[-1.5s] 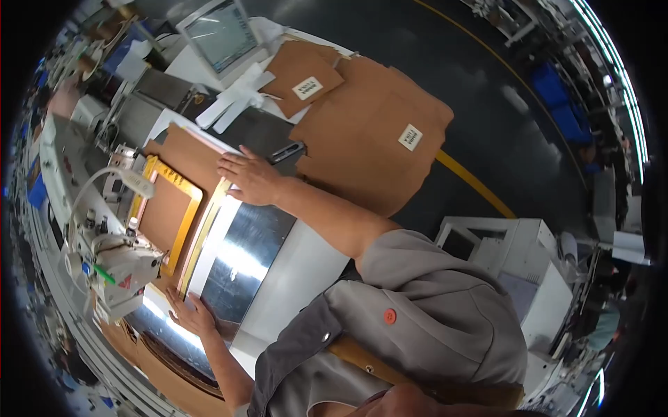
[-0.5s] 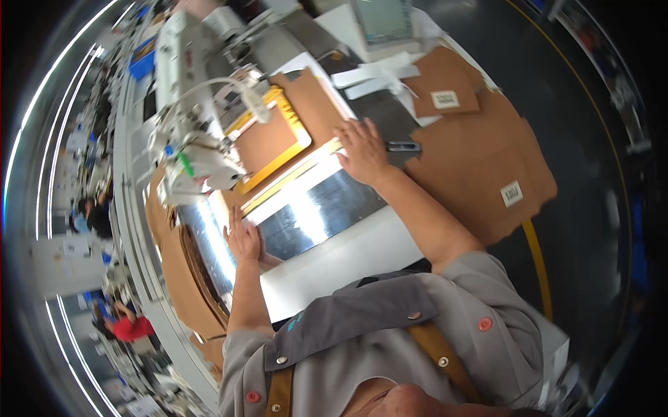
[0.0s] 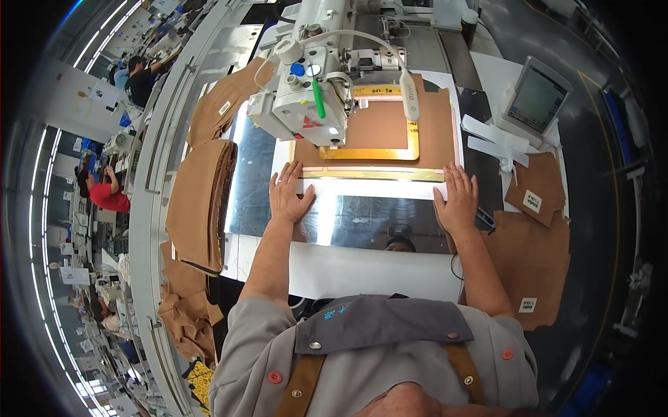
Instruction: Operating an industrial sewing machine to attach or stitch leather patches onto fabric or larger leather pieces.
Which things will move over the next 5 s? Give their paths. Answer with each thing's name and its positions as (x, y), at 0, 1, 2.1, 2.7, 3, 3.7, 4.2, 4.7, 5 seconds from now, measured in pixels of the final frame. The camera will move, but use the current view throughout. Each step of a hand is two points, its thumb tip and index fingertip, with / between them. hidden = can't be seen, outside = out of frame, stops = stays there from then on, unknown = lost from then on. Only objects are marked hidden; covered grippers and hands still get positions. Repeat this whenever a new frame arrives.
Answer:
small brown patch with white logo label: (535, 188) (535, 188) (535, 188) (535, 188) (534, 188) (549, 190) (435, 209) (391, 158) (382, 139)
left hand: (309, 187)/(299, 164) (304, 190)/(300, 166) (300, 185)/(296, 165) (297, 186)/(290, 166) (295, 184)/(289, 165) (310, 194)/(303, 176) (400, 217)/(400, 184) (364, 182)/(354, 166) (351, 172)/(343, 162)
right hand: (436, 190)/(444, 169) (434, 192)/(447, 170) (429, 189)/(444, 169) (513, 159)/(518, 154) (526, 189)/(540, 174) (571, 182)/(573, 183) (433, 184)/(434, 184) (375, 133)/(377, 131) (360, 116)/(361, 113)

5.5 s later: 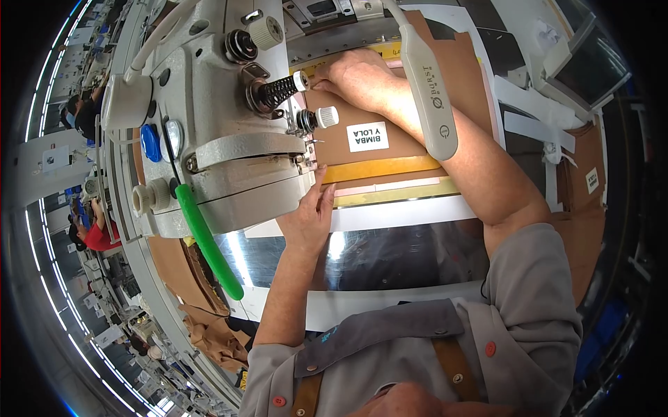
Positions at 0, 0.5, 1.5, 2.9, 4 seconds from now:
left hand: (328, 188)/(321, 168) (329, 183)/(322, 159) (299, 98)/(297, 85) (285, 116)/(280, 107) (357, 195)/(328, 161)
right hand: (319, 87)/(316, 80) (325, 88)/(315, 79) (309, 88)/(310, 80) (320, 99)/(319, 91) (321, 139)/(329, 108)

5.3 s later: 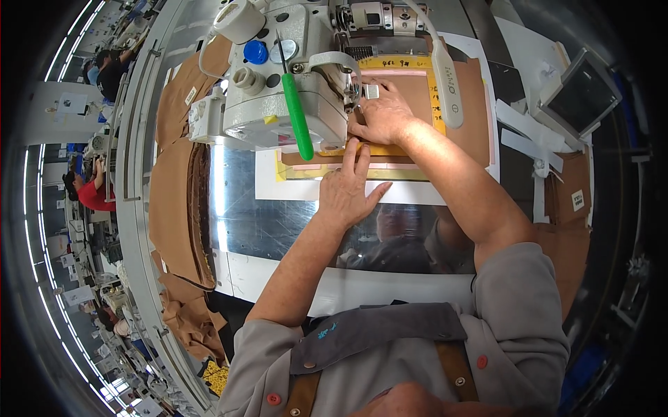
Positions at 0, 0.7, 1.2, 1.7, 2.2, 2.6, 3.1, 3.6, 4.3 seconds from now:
small brown patch with white logo label: (386, 111) (388, 116) (389, 134) (388, 151) (387, 169) (388, 175) stops
large brown fabric panel: (386, 113) (388, 119) (391, 138) (391, 154) (389, 170) (391, 175) (386, 177) stops
left hand: (387, 185)/(361, 147) (388, 196)/(362, 156) (386, 215)/(362, 176) (385, 236)/(361, 194) (383, 255)/(360, 215) (376, 248)/(360, 216) (372, 185)/(360, 156) (399, 183)/(394, 159) (392, 170)/(392, 165)
right hand: (347, 126)/(360, 100) (348, 128)/(357, 101) (354, 134)/(349, 109) (359, 149)/(352, 129) (358, 171)/(354, 151) (359, 176)/(355, 156) (421, 154)/(431, 138) (419, 156)/(431, 139) (421, 151)/(432, 145)

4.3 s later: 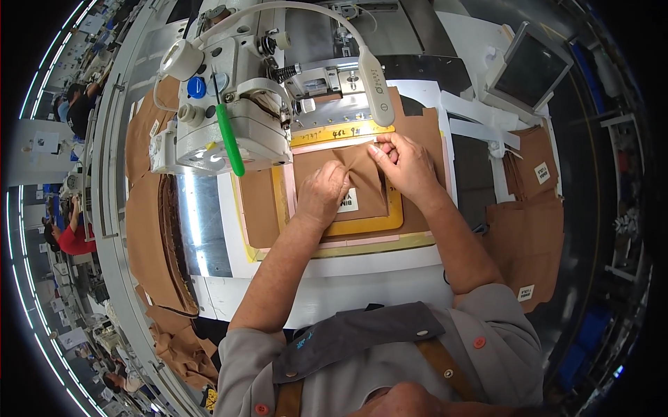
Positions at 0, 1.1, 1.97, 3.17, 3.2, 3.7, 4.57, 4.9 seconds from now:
left hand: (346, 176)/(345, 171) (370, 192)/(361, 157) unknown
right hand: (370, 154)/(382, 146) (377, 147)/(386, 149) (379, 163)/(379, 152) (357, 177)/(353, 150) (354, 177)/(350, 149) (341, 184)/(330, 152) (335, 180)/(328, 153) (330, 179)/(324, 153)

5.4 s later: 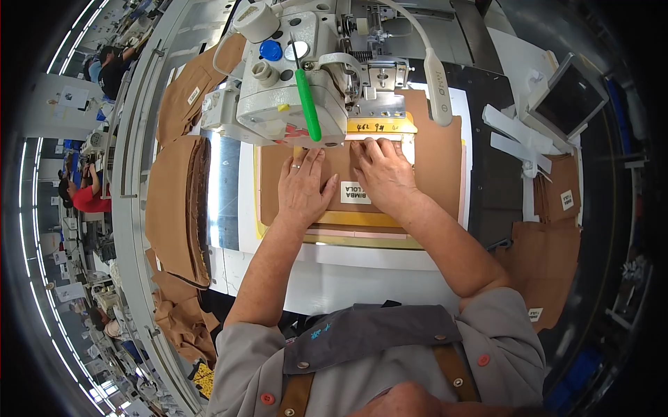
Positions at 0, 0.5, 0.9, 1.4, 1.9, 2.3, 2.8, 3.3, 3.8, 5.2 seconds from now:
small brown patch with white logo label: (355, 177) (337, 178) (325, 178) (307, 179) (303, 178) stops
large brown fabric panel: (358, 177) (342, 178) (330, 178) (314, 178) (310, 178) (308, 180) (309, 180) (306, 177) stops
left hand: (333, 177)/(321, 152) (313, 175)/(302, 153) (300, 173)/(290, 154) (282, 174)/(274, 154) (305, 171)/(299, 152) (333, 173)/(338, 148) (335, 170)/(338, 149) (340, 169)/(338, 146) (340, 176)/(342, 151) (336, 173)/(336, 150)
right hand: (357, 173)/(359, 143) (361, 174)/(365, 145) (358, 177)/(365, 152) (342, 177)/(347, 154) (339, 177)/(341, 155) (346, 188)/(343, 159) (348, 196)/(345, 176) (350, 215)/(341, 208) (346, 222)/(341, 209) (345, 221)/(340, 204)

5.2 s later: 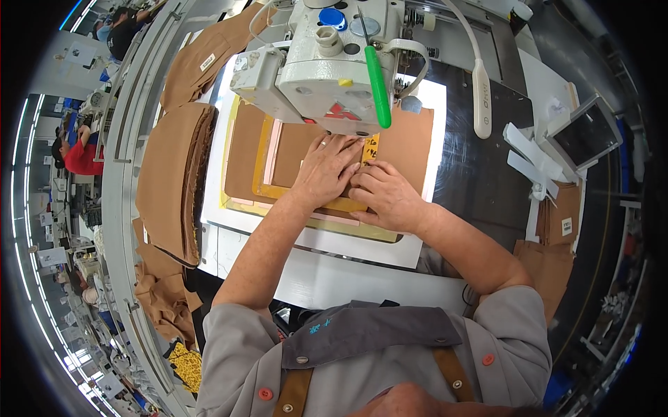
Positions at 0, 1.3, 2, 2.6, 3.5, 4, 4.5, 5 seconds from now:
small brown patch with white logo label: (316, 161) (321, 127) (363, 118) (402, 111) (402, 111) (402, 111) (410, 120) (382, 228)
large brown fabric panel: (325, 161) (328, 124) (335, 107) (332, 106) (398, 111) (396, 112) (401, 124) (382, 213)
left hand: (353, 163)/(357, 140) (351, 171)/(359, 147) (338, 177)/(336, 147) (302, 217)/(273, 184) (303, 214)/(276, 180) (309, 163)/(281, 135) (320, 140)/(321, 136) (295, 244)/(272, 223)
right hand: (356, 214)/(354, 196) (372, 169)/(374, 147) (374, 149)/(384, 130) (368, 152)/(376, 131) (456, 155)/(480, 133) (459, 156)/(478, 136) (471, 172)/(473, 164) (454, 258)/(479, 240)

